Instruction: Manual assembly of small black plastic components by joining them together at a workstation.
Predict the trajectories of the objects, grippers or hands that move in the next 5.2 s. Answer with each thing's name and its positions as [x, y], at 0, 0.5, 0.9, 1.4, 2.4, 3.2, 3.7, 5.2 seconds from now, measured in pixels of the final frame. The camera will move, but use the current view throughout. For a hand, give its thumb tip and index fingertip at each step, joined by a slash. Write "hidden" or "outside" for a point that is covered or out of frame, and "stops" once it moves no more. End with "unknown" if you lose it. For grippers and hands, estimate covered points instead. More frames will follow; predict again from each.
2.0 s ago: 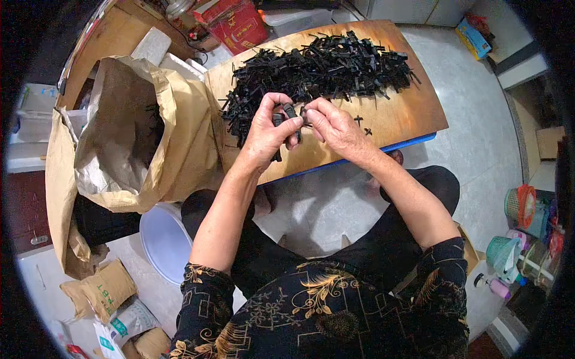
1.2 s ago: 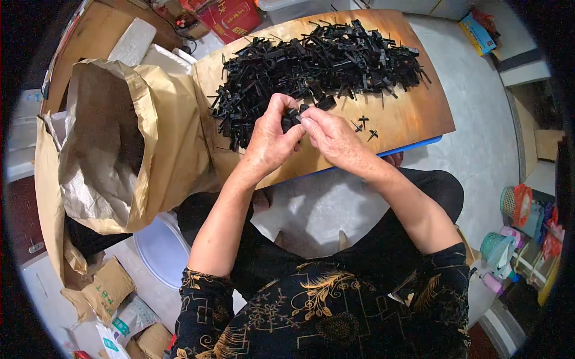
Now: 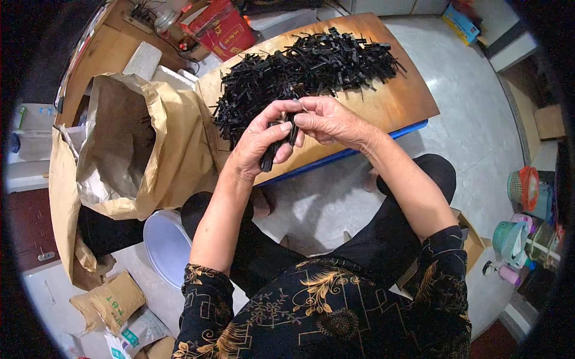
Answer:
small thin metal tool: [303, 109] [298, 97] [291, 99] [278, 107] [273, 107] hidden hidden hidden
bunch of black plastic parts: [268, 158] [270, 140] [269, 133] [260, 129] [257, 122] [180, 249] hidden hidden
black plastic connector: [293, 128] [289, 116] [280, 113] [273, 105] [269, 105] hidden hidden hidden
black plastic connector: hidden hidden hidden hidden hidden [295, 112] [270, 102] hidden
left hand: [289, 123]/[300, 108] [293, 124]/[296, 105] [285, 121]/[286, 101] [274, 116]/[271, 98] [272, 114]/[268, 97] [165, 240]/[156, 236] [265, 110]/[271, 95] [281, 112]/[283, 96]
right hand: [296, 119]/[287, 119] [293, 110]/[290, 111] [285, 106]/[286, 108] [282, 106]/[276, 107] [275, 106]/[268, 109] [299, 119]/[304, 116] [287, 115]/[284, 113] [295, 98]/[291, 97]

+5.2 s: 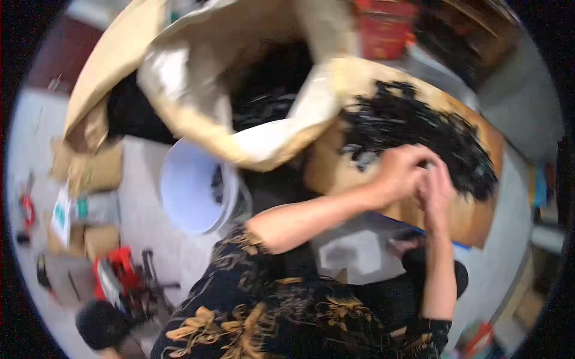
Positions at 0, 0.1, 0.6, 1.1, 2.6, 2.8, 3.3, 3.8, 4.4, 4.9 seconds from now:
small thin metal tool: hidden hidden [432, 159] hidden [439, 176] [433, 171] [439, 162] [444, 154] [438, 165] [432, 173]
black plastic connector: hidden [432, 164] [423, 156] [419, 157] [425, 179] [424, 170] [417, 164] [410, 129] hidden hidden
left hand: [422, 171]/[434, 162] [429, 173]/[436, 164] [429, 167]/[431, 152] [419, 166]/[426, 151] [425, 194]/[435, 176] [424, 184]/[432, 170] [418, 176]/[421, 165] [418, 142]/[416, 129] [397, 141]/[397, 143] [406, 181]/[424, 152]
right hand: [433, 166]/[426, 157] [438, 166]/[434, 154] [433, 163]/[427, 150] [426, 162]/[422, 152] [431, 179]/[428, 183] [431, 174]/[426, 183] [422, 171]/[414, 174] [441, 158]/[436, 160] [411, 177]/[416, 179] [422, 175]/[424, 188]

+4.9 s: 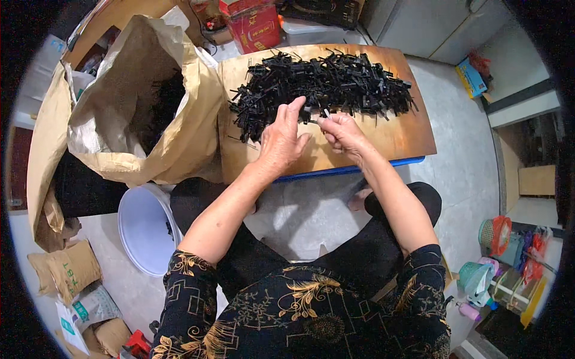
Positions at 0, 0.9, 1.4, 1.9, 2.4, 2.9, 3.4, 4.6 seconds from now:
small thin metal tool: [326, 114] [319, 114] [312, 114] [312, 116] [310, 109] [333, 107] [338, 110] [306, 111]
black plastic connector: [301, 128] [303, 115] [305, 118] [306, 119] [303, 115] hidden hidden hidden
bunch of black plastic parts: hidden hidden hidden hidden hidden [290, 134] [300, 147] hidden
black plastic connector: hidden hidden hidden hidden hidden [303, 111] [322, 126] [303, 109]
left hand: [305, 133]/[302, 100] [314, 123]/[304, 108] [313, 127]/[309, 113] [317, 127]/[311, 113] [311, 121]/[303, 105] [301, 108]/[306, 93] [325, 124]/[333, 112] [303, 118]/[306, 99]
right hand: [318, 120]/[327, 131] [323, 113]/[317, 127] [317, 117]/[314, 125] [315, 119]/[312, 126] [310, 114]/[308, 118] [325, 113]/[321, 113] [328, 119]/[322, 118] [309, 111]/[302, 108]

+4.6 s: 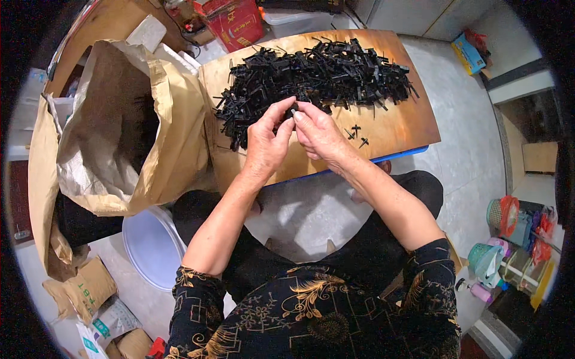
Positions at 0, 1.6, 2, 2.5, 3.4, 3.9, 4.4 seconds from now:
small thin metal tool: [295, 112] [326, 99] [319, 110] [327, 110] [322, 102] [308, 116] [305, 115]
bunch of black plastic parts: hidden hidden [289, 153] [291, 160] [295, 131] [287, 128] [288, 128]
black plastic connector: hidden hidden [307, 110] [321, 134] [309, 121] [304, 113] [304, 112]
left hand: [292, 120]/[293, 99] [305, 111]/[296, 97] [308, 115]/[303, 101] [320, 130]/[321, 117] [316, 127]/[307, 107] [305, 121]/[306, 105] [305, 124]/[304, 106]
right hand: [297, 113]/[290, 108] [323, 106]/[315, 113] [319, 119]/[310, 124] [320, 120]/[319, 123] [312, 108]/[312, 115] [313, 117]/[304, 113] [307, 116]/[299, 112]

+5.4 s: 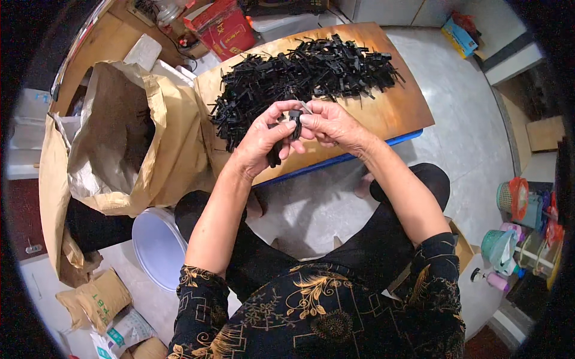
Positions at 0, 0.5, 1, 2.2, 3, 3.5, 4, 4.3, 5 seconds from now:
small thin metal tool: [305, 107] [298, 116] [293, 120] hidden [324, 76] [312, 84] [300, 94] [293, 100] [277, 116]
bunch of black plastic parts: [274, 154] [276, 140] [274, 139] [230, 149] [168, 264] hidden hidden hidden hidden
black plastic connector: [296, 123] [291, 118] [286, 119] [232, 135] hidden hidden hidden hidden hidden
left hand: [296, 122]/[300, 108] [299, 126]/[296, 113] [295, 123]/[291, 118] [246, 141]/[236, 127] [156, 246]/[150, 244] [273, 133]/[251, 104] [296, 122]/[279, 98] [291, 131]/[275, 103] [280, 122]/[276, 113]
right hand: [303, 117]/[303, 123] [302, 117]/[303, 131] [296, 122]/[297, 134] [281, 110]/[283, 106] [320, 80]/[324, 81] [306, 95]/[302, 92] [293, 116]/[290, 109] [290, 125]/[285, 111] [282, 116]/[283, 124]

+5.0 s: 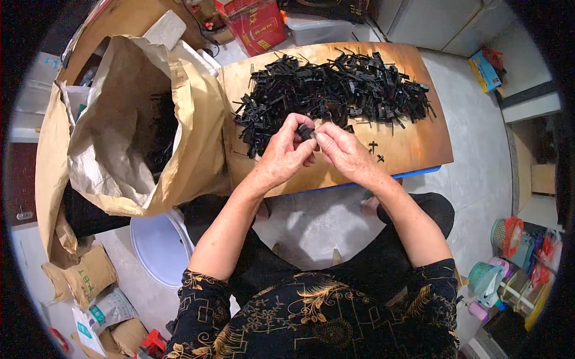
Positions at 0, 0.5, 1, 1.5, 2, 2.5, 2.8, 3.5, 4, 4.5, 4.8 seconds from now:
small thin metal tool: [314, 133] [324, 129] [335, 126] [346, 122] [338, 123] [324, 127] [316, 129] [311, 126] hidden hidden hidden
black plastic connector: [305, 133] [309, 134] [294, 118] hidden hidden hidden hidden hidden hidden [287, 147] [302, 166]
black plastic connector: hidden hidden [312, 124] [322, 142] [328, 139] [313, 124] [312, 125] [310, 123] [302, 115] hidden hidden
black plastic piece with thin stems: hidden hidden hidden hidden hidden hidden [350, 129] [350, 129] [345, 132] [340, 135] [335, 131]
left hand: [316, 140]/[312, 128] [316, 144]/[312, 131] [306, 122]/[304, 111] [322, 138]/[332, 120] [334, 150]/[336, 127] [314, 137]/[316, 115] [313, 136]/[315, 116] [310, 134]/[313, 116] [302, 124]/[300, 103] [288, 120]/[292, 128] [314, 130]/[320, 136]
right hand: [320, 135]/[318, 142] [318, 138]/[318, 143] [323, 121]/[316, 127] [336, 131]/[328, 129] [332, 133]/[327, 136] [329, 124]/[316, 124] [322, 129]/[312, 122] [314, 127]/[306, 122] [314, 120]/[312, 117] [349, 135]/[351, 127] [342, 137]/[342, 123]

